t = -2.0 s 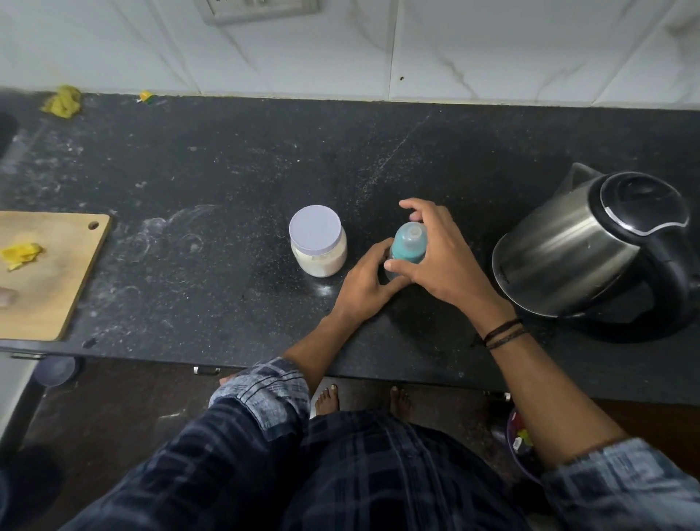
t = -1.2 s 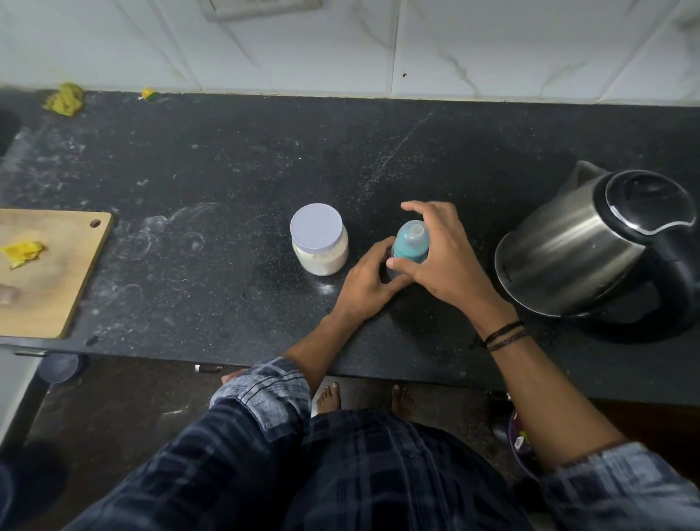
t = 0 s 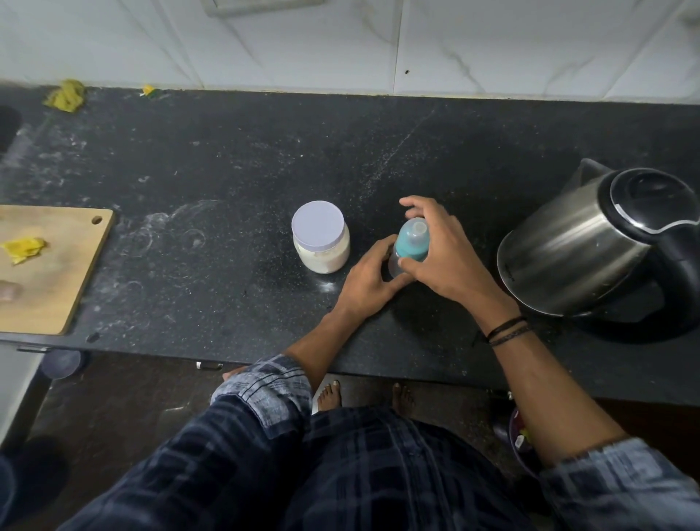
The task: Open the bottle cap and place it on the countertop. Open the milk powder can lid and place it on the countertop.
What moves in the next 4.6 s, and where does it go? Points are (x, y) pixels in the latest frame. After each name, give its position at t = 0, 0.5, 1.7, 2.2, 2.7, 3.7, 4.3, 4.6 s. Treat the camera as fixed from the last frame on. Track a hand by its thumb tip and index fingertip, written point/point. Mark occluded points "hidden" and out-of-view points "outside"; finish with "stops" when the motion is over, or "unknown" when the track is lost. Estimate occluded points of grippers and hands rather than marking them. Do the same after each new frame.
teal and clear bottle cap: (412, 238) (413, 238) (416, 236) (459, 209) (445, 230) hidden (445, 233) (445, 233)
clear milk powder jar: (322, 247) (322, 247) (322, 247) (322, 247) (322, 247) (322, 247) (308, 253) hidden
left hand: (416, 271)/(403, 234) (417, 271)/(403, 234) (420, 273)/(401, 237) (421, 273)/(402, 237) (418, 265)/(398, 232) (348, 290)/(331, 274) (339, 250)/(286, 222) (337, 247)/(314, 214)
right hand: (401, 265)/(403, 201) (401, 264)/(402, 205) (410, 261)/(406, 197) (436, 214)/(467, 182) (430, 249)/(445, 212) (390, 201)/(392, 182) (287, 232)/(311, 192) (291, 239)/(308, 204)

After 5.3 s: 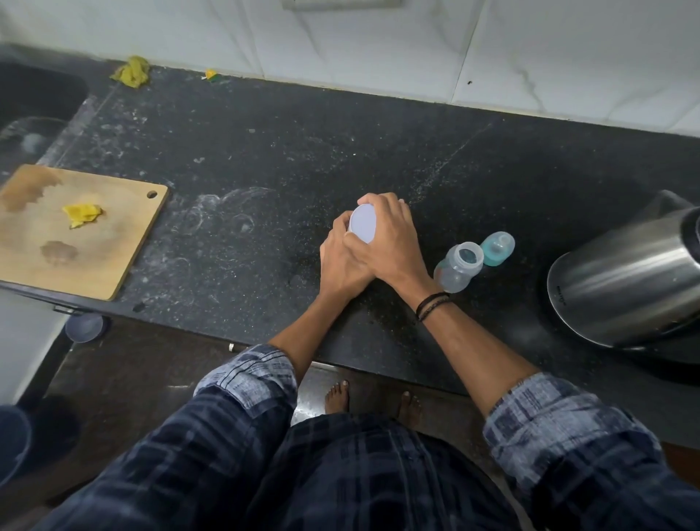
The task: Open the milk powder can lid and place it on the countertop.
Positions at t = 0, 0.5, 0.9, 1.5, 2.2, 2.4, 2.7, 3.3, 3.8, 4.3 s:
left hand: (393, 246)/(352, 214) (392, 245)/(354, 215) (393, 246)/(354, 216) (402, 256)/(356, 213) stops
right hand: (348, 233)/(365, 208) (349, 237)/(363, 208) (349, 235)/(362, 206) (352, 247)/(354, 213) (352, 243)/(356, 199) (360, 245)/(361, 196) (364, 249)/(358, 199) (365, 249)/(362, 199) (356, 242)/(361, 191) (356, 242)/(359, 197)

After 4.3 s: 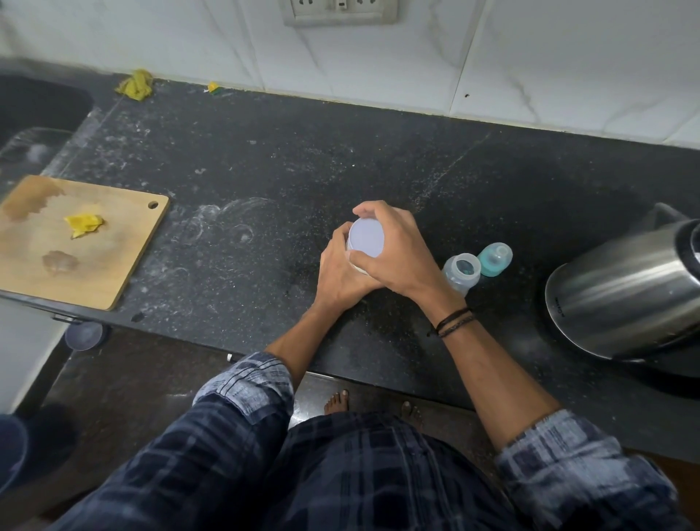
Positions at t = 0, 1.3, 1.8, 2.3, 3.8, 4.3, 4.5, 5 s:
round lavender jar lid: (367, 238) (368, 238) (367, 239) (368, 236) (369, 234) (387, 223) (408, 241) (410, 329)
clear milk powder jar: (358, 263) (359, 261) (357, 262) (361, 261) (361, 261) (368, 250) (370, 247) (374, 247)
right hand: (354, 253)/(357, 209) (358, 254)/(357, 213) (356, 258)/(353, 217) (353, 251)/(360, 209) (359, 260)/(358, 205) (366, 238)/(391, 188) (384, 255)/(415, 205) (391, 348)/(422, 320)

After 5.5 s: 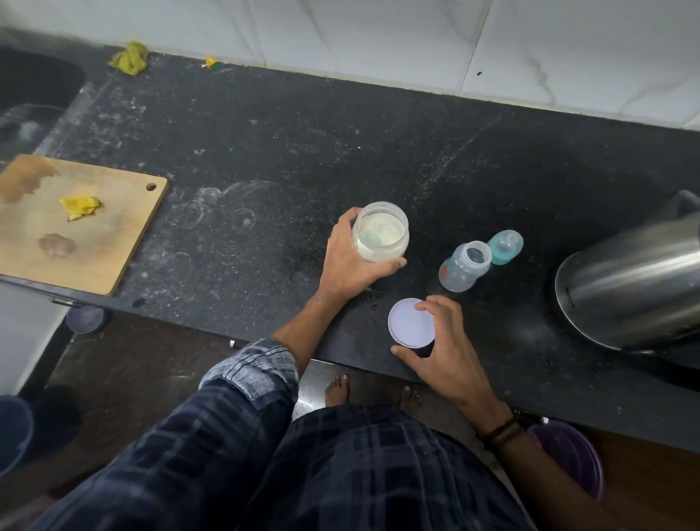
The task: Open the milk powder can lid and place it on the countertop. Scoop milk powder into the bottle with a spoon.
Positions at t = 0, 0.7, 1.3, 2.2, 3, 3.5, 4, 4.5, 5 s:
small teal measuring spoon: (373, 237) hidden hidden hidden hidden hidden (382, 226) (377, 222) (382, 232)
right hand: (394, 350)/(416, 308) (368, 221)/(364, 221) (368, 229)/(358, 229) (381, 238)/(362, 234) (396, 222)/(380, 237) (377, 232)/(373, 234) (395, 211)/(382, 208) (401, 208)/(389, 215) (404, 219)/(386, 224)

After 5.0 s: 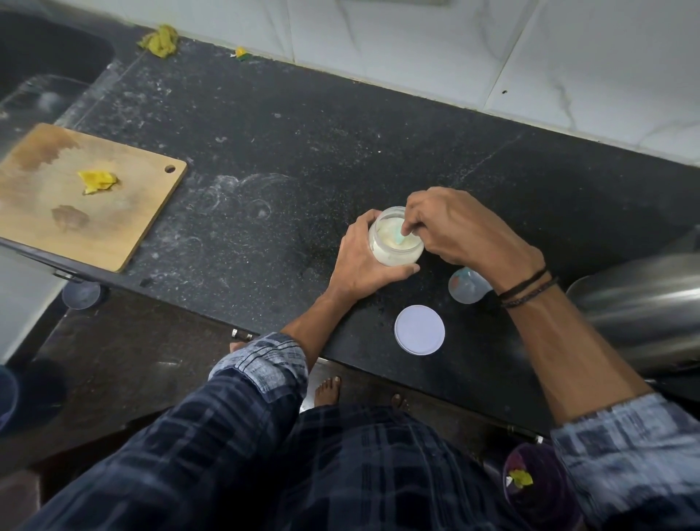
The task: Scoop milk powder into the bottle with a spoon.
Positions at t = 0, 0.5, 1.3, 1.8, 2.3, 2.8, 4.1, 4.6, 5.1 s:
small teal measuring spoon: (399, 237) (406, 238) (408, 239) (408, 232) (412, 241) (410, 239) (414, 232) (407, 241) (410, 239)
right hand: (422, 226)/(404, 229) (419, 227)/(401, 228) (421, 235)/(416, 226) (429, 228)/(428, 216) (437, 244)/(435, 237) (438, 244)/(435, 237) (441, 240)/(444, 230) (434, 256)/(435, 252) (433, 254)/(435, 251)

